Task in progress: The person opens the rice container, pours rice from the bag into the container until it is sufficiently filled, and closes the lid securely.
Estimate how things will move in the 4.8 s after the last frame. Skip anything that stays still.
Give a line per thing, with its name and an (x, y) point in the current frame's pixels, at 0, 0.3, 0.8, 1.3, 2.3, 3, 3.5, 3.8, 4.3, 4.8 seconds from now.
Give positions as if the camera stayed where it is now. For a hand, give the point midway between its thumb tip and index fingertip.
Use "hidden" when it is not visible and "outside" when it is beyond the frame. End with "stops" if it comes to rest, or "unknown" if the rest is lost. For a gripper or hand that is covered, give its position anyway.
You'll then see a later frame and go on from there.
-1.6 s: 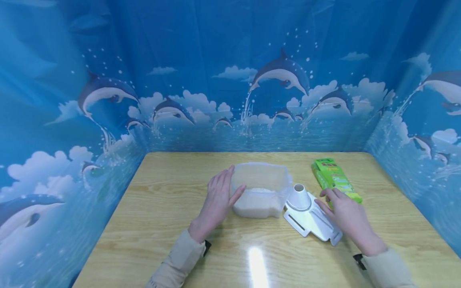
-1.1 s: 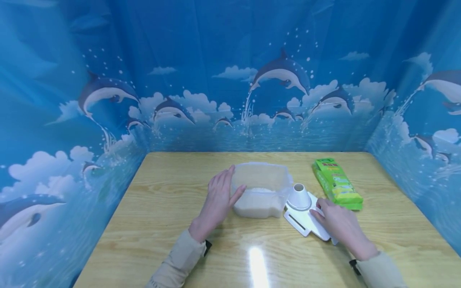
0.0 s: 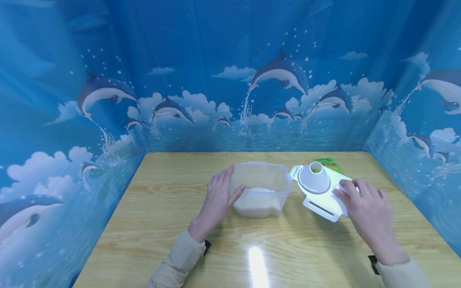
white lid with cone spout: (324, 190) (326, 185) (321, 175) (288, 174) (258, 177) stops
right hand: (339, 188) (344, 182) (339, 172) (305, 170) (269, 171) (264, 171) (264, 171) (264, 172) (267, 175) (268, 175)

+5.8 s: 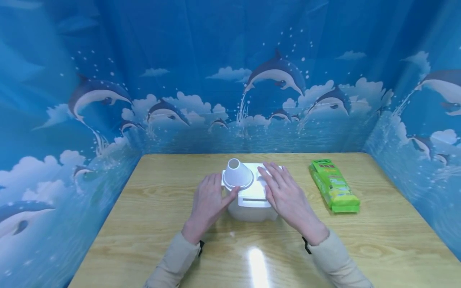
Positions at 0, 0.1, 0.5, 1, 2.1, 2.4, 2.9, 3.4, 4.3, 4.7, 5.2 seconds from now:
white lid with cone spout: (250, 181) (250, 181) (251, 181) (251, 181) (255, 181) (255, 181) (255, 181) (255, 182) (257, 178) stops
left hand: (230, 183) (230, 182) (233, 179) (234, 179) (234, 179) (235, 178) (234, 178) (232, 183) (236, 171) (237, 172) (246, 193)
right hand: (262, 178) (263, 178) (263, 178) (263, 178) (287, 184) (288, 187) (284, 184) (285, 167) (284, 182) (285, 179) (278, 171)

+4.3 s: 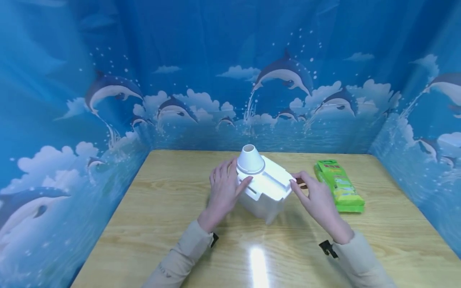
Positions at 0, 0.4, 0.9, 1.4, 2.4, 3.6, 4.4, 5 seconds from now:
left hand: (243, 168) (244, 168) (252, 188) (249, 180) (243, 177) (244, 184) (244, 179) (248, 173)
right hand: (290, 180) (291, 177) (284, 168) (286, 175) (278, 177) stops

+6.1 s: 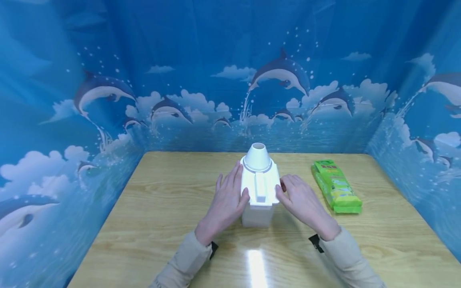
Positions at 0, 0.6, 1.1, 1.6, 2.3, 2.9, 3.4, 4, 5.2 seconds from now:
translucent plastic rice container: (258, 210) (258, 210) (258, 210) (258, 210) (257, 211) (257, 206) (257, 201) (257, 197) (256, 190)
white lid with cone spout: (259, 177) (259, 176) (259, 176) (258, 177) (258, 177) (259, 172) (259, 168) (259, 165) (257, 158)
left hand: (244, 176) (244, 176) (244, 176) (251, 186) unknown
right hand: (278, 189) (278, 189) (276, 186) (275, 190) (272, 195) (271, 189) (271, 185) (271, 182) (269, 173)

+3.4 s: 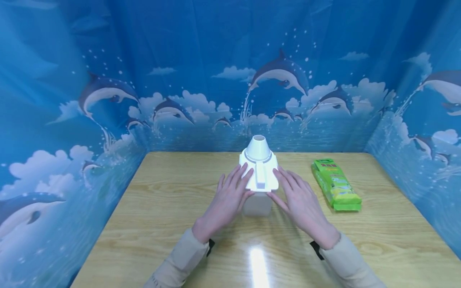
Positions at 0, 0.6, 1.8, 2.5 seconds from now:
translucent plastic rice container: (257, 199) (258, 195) (256, 188) (255, 183)
white lid with cone spout: (259, 166) (259, 163) (257, 157) (257, 153)
right hand: (271, 182) (271, 180) (269, 171) (269, 166)

